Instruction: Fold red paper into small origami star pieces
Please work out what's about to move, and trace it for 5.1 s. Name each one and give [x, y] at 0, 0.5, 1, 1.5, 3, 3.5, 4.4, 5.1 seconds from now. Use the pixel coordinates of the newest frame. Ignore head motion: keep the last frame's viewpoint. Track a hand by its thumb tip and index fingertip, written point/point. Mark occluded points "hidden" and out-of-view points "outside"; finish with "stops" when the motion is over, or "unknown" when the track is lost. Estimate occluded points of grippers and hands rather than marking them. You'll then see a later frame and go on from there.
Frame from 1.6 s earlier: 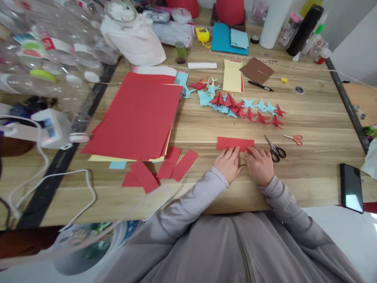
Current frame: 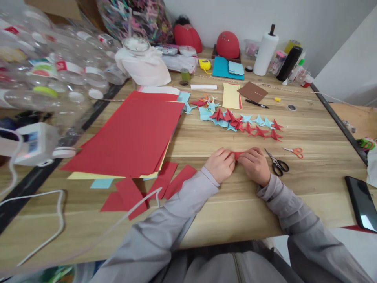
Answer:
small folded red paper sheet: [238, 155] [243, 147] [236, 156] [228, 149] [234, 150] [235, 145] [231, 159] [230, 165]
left hand: [236, 161]/[234, 162] [215, 150]/[218, 149] [235, 159]/[235, 159] [221, 153]/[225, 154] [216, 151]/[223, 150] [217, 147]/[215, 141] [240, 160]/[237, 158] [229, 151]/[230, 153]
right hand: [242, 159]/[236, 162] [251, 151]/[248, 153] [238, 160]/[234, 163] [254, 150]/[251, 153] [250, 155]/[244, 156] [250, 152]/[248, 153] [239, 160]/[241, 160] [234, 169]/[237, 171]

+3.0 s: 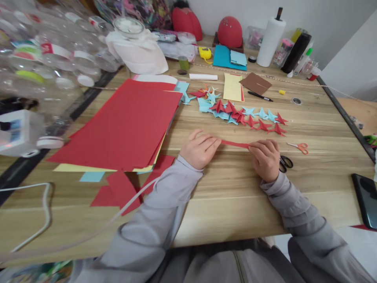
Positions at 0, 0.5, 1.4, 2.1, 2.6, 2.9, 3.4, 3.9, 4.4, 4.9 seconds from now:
small folded red paper sheet: [236, 144] [236, 139] [232, 153] [231, 160] [231, 167] [230, 170] [236, 158] [245, 174] [254, 163] [255, 153]
left hand: [216, 145]/[223, 144] [217, 140]/[215, 134] [242, 154]/[238, 153] [230, 144]/[231, 147] [229, 143]/[228, 144] [228, 144]/[225, 145] [230, 146]/[226, 144] [245, 163]/[244, 167] [245, 168]/[247, 174] [231, 154]/[233, 156]
right hand: [252, 150]/[246, 150] [253, 147]/[251, 148] [241, 155]/[243, 155] [235, 164]/[238, 167] [233, 167]/[237, 172] [231, 170]/[237, 175] [238, 158]/[242, 164] [242, 157]/[244, 159] [257, 142]/[261, 147] [266, 136]/[266, 141]

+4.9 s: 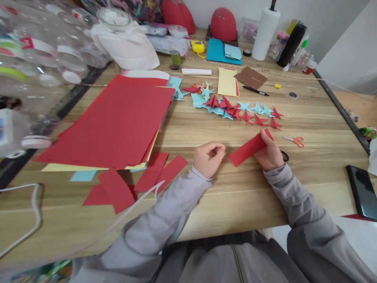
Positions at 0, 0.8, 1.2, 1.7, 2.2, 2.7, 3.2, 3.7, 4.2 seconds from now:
small folded red paper sheet: [251, 148] [222, 154] [223, 155] [204, 140] [224, 147] [227, 145] stops
left hand: [226, 149]/[228, 151] [230, 145]/[225, 147] [233, 147]/[227, 149] [211, 132]/[206, 133] [229, 143]/[226, 137] [231, 144]/[227, 135] [230, 144]/[225, 136] [229, 143]/[223, 139] [231, 145]/[224, 142]
right hand: [261, 130]/[261, 136] [231, 156]/[231, 160] [233, 156]/[235, 162] [235, 157]/[238, 164] [226, 166]/[227, 148] [233, 156]/[230, 149] [235, 154]/[230, 149] [234, 154]/[230, 152] [233, 155]/[230, 152]

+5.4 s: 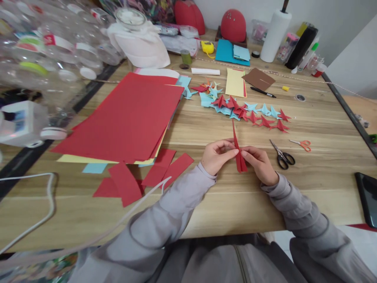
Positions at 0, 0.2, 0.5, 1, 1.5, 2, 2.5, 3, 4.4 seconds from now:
small folded red paper sheet: [239, 149] [239, 150] [240, 144] [236, 144] [249, 140] [248, 141] [245, 145] [247, 147] [244, 157]
left hand: [240, 152]/[235, 150] [239, 151]/[234, 150] [237, 149]/[232, 149] [226, 145]/[225, 143] [241, 153]/[234, 138] [230, 138]/[228, 140] [230, 147]/[226, 136] [234, 163]/[243, 159] [228, 163]/[236, 161]
right hand: [241, 152]/[238, 156] [243, 150]/[238, 155] [246, 149]/[245, 142] [252, 155]/[238, 147] [249, 153]/[244, 142] [251, 152]/[246, 151] [243, 158]/[234, 153] [242, 168]/[237, 158] [240, 162]/[237, 158]

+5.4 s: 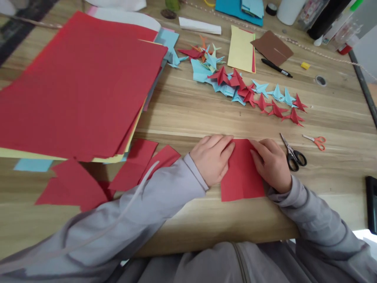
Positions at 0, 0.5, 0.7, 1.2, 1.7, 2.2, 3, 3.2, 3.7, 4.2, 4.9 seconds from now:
left hand: [228, 159]/[236, 145] [228, 159]/[237, 140] [229, 160]/[237, 140] [229, 159]/[236, 140] [229, 159]/[236, 139] [229, 159]/[236, 139] [229, 159]/[236, 139] [229, 158]/[235, 138] [229, 159]/[238, 140] stops
right hand: [255, 150]/[247, 141] [253, 155]/[239, 147] [253, 156]/[239, 148] [250, 161]/[238, 156] [249, 162]/[240, 158] [249, 163]/[240, 157] [248, 163]/[240, 157] [248, 163]/[239, 159] stops

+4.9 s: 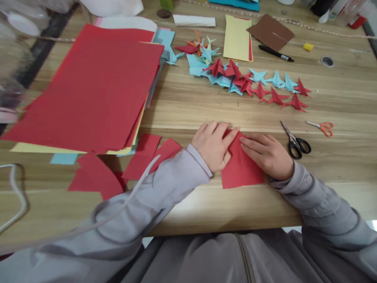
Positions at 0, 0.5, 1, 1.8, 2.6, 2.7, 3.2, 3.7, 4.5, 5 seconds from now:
left hand: [228, 149]/[238, 128] [229, 149]/[237, 129] [230, 148]/[234, 127] [229, 150]/[241, 135] [225, 155]/[240, 146] [226, 155]/[240, 146] [227, 154]/[240, 148] [228, 153]/[240, 147] [228, 153]/[241, 147] [247, 160]/[249, 140]
right hand: [248, 152]/[238, 149] [248, 153]/[239, 149] [247, 152]/[238, 149] [247, 152]/[238, 150] [250, 150]/[239, 148] [250, 149]/[239, 148] [246, 151]/[240, 148] [246, 150]/[241, 149] [244, 167]/[247, 148] [241, 165]/[247, 147]

